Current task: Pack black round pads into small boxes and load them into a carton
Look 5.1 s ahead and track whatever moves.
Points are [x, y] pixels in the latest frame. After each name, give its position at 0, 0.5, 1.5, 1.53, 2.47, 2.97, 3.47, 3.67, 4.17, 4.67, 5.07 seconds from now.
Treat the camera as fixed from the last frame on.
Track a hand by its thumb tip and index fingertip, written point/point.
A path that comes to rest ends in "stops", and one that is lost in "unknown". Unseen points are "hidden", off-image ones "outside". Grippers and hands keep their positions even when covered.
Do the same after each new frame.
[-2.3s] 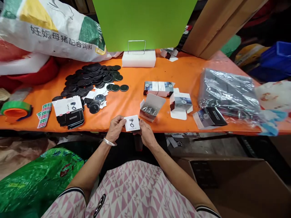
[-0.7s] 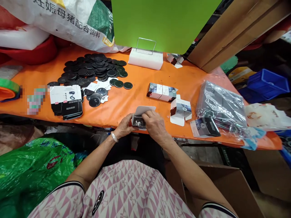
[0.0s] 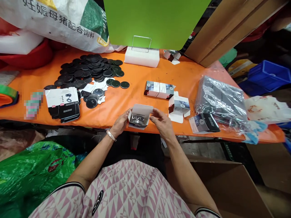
small black and white box: [140, 117] [139, 121] [137, 119] [137, 119] [139, 118] [139, 119] [141, 129] [144, 119] [188, 113] [187, 116] [187, 116]
small black and white box: [180, 107] [180, 107] [180, 107] [180, 107] [180, 107] [178, 105] [158, 101] [148, 99] [143, 100] [143, 113] [151, 108]
left hand: [129, 114]/[135, 110] [132, 120]/[135, 112] [137, 124]/[136, 112] [137, 123]/[136, 111] [140, 123]/[138, 111] [137, 120]/[136, 111] [137, 129]/[138, 117] [144, 124]/[143, 112] [145, 110]/[142, 108] [134, 112]/[134, 112] [105, 104]/[103, 96]
right hand: [151, 116]/[150, 109] [139, 128]/[138, 117] [141, 127]/[137, 119] [141, 127]/[137, 119] [143, 125]/[138, 118] [184, 105]/[183, 96] unknown

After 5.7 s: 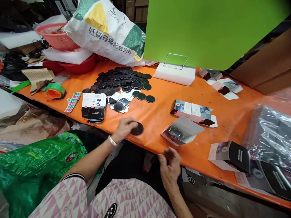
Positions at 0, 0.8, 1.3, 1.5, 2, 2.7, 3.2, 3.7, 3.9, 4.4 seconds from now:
small black and white box: [182, 131] [182, 131] [182, 131] [182, 131] [176, 132] [172, 134] [170, 133] [174, 136] [172, 135] [168, 137]
black round pad: [136, 128] [156, 140] [157, 142] [166, 147] [178, 131] hidden hidden hidden hidden hidden
white instruction leaflet: hidden [118, 95] [149, 139] [158, 142] hidden hidden hidden hidden hidden hidden
left hand: [137, 125]/[137, 126] [117, 96]/[118, 93] [148, 136]/[144, 136] [156, 136]/[152, 137] [172, 140]/[173, 128] [168, 144]/[167, 130] [166, 143]/[167, 130] [163, 134]/[168, 129] [166, 130]/[170, 129] [163, 141]/[168, 128]
right hand: [161, 151]/[169, 145] [155, 139]/[155, 139] [158, 139]/[152, 141] [162, 145]/[160, 141] [186, 130]/[181, 128] [175, 132]/[174, 134] [173, 135]/[171, 136] [194, 140]/[190, 131] [179, 137]/[179, 127] [169, 144]/[170, 133]

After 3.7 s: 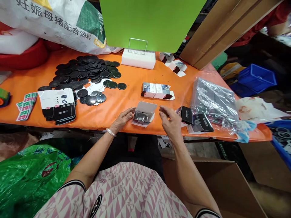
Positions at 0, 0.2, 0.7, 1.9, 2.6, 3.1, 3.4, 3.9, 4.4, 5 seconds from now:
small black and white box: [144, 114] [142, 114] [140, 117] [139, 115] [177, 113] stops
small black and white box: [149, 90] [149, 90] [149, 90] [149, 90] [149, 90] [143, 94] [130, 106] [130, 110] [147, 112] [169, 110]
left hand: [135, 115]/[139, 110] [137, 111]/[141, 110] [137, 121]/[139, 109] [141, 120]/[138, 109] [135, 120]/[135, 112] [133, 118]/[133, 112] [123, 108]/[123, 104] [123, 114]/[121, 106] [142, 123]/[138, 105] [166, 118]/[165, 101]
right hand: [157, 113]/[155, 107] [148, 114]/[147, 106] [142, 122]/[142, 113] [142, 121]/[139, 112] [149, 107]/[151, 100] [141, 99]/[140, 87] [131, 113]/[122, 108] [133, 114]/[140, 101] [156, 112]/[150, 114] [174, 128]/[166, 130]

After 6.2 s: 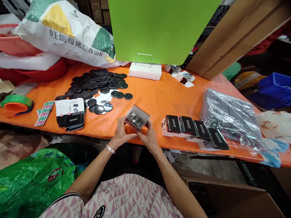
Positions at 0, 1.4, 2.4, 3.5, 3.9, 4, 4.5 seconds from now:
black round pad: hidden [114, 112] [135, 134] [134, 136] [130, 142] stops
left hand: [136, 134]/[127, 117] [114, 109]/[114, 107] [109, 101]/[106, 98] [104, 106]/[101, 107] [99, 114]/[103, 113] [98, 115]/[101, 115] [107, 122]/[105, 120]
right hand: [137, 129]/[143, 118] [145, 129]/[150, 121] [138, 135]/[137, 137] [137, 136]/[136, 138] [132, 141]/[132, 142] stops

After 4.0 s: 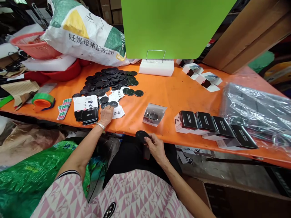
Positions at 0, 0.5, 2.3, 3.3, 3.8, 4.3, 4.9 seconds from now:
black round pad: [143, 137] [142, 136] [164, 125] [164, 133] [156, 137] [154, 123] [152, 109]
white instruction leaflet: hidden hidden [152, 127] [141, 132] [145, 134] [150, 135] hidden
left hand: [111, 110]/[113, 110] [119, 117]/[117, 115] [123, 113]/[117, 104] [138, 130]/[139, 128] [148, 136]/[142, 127] [150, 136]/[147, 137] [151, 120]/[147, 106]
right hand: [145, 136]/[145, 138] [144, 136]/[144, 138] [161, 129]/[160, 124] [165, 130]/[165, 129] [152, 137]/[150, 132] [152, 137]/[148, 134] [158, 108]/[154, 106]

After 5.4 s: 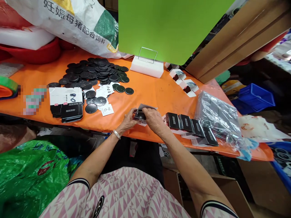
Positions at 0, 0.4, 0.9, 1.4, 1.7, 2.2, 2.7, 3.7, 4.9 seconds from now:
small black and white box: [196, 129] [196, 129] [196, 129] [196, 129] [196, 129] [196, 129] [196, 129] [196, 129] [169, 124]
small black and white box: [185, 124] [185, 124] [185, 124] [185, 124] [185, 124] [185, 124] [185, 124] [185, 124] [159, 119]
small black and white box: [172, 122] [172, 122] [172, 122] [172, 122] [172, 122] [172, 122] [172, 122] [172, 122] [148, 115]
small black and white box: [142, 115] [143, 115] [142, 115] [145, 116] [145, 116] [142, 117] [142, 118] [166, 117] [141, 112]
small black and white box: [209, 137] [209, 137] [209, 137] [209, 137] [209, 137] [209, 137] [209, 137] [209, 137] [180, 128]
left hand: [141, 122]/[139, 111] [140, 123]/[139, 111] [140, 123]/[138, 111] [140, 120]/[140, 111] [141, 111]/[144, 110] [140, 123]/[140, 110] [144, 125]/[140, 112] [159, 117]/[157, 107] [141, 125]/[138, 120]
right hand: [146, 114]/[142, 113] [144, 112]/[142, 114] [146, 113]/[144, 115] [159, 113]/[157, 108] [148, 115]/[150, 106] [143, 123]/[142, 115] [145, 124]/[142, 116] [178, 128]/[178, 122] [175, 138]/[180, 130]

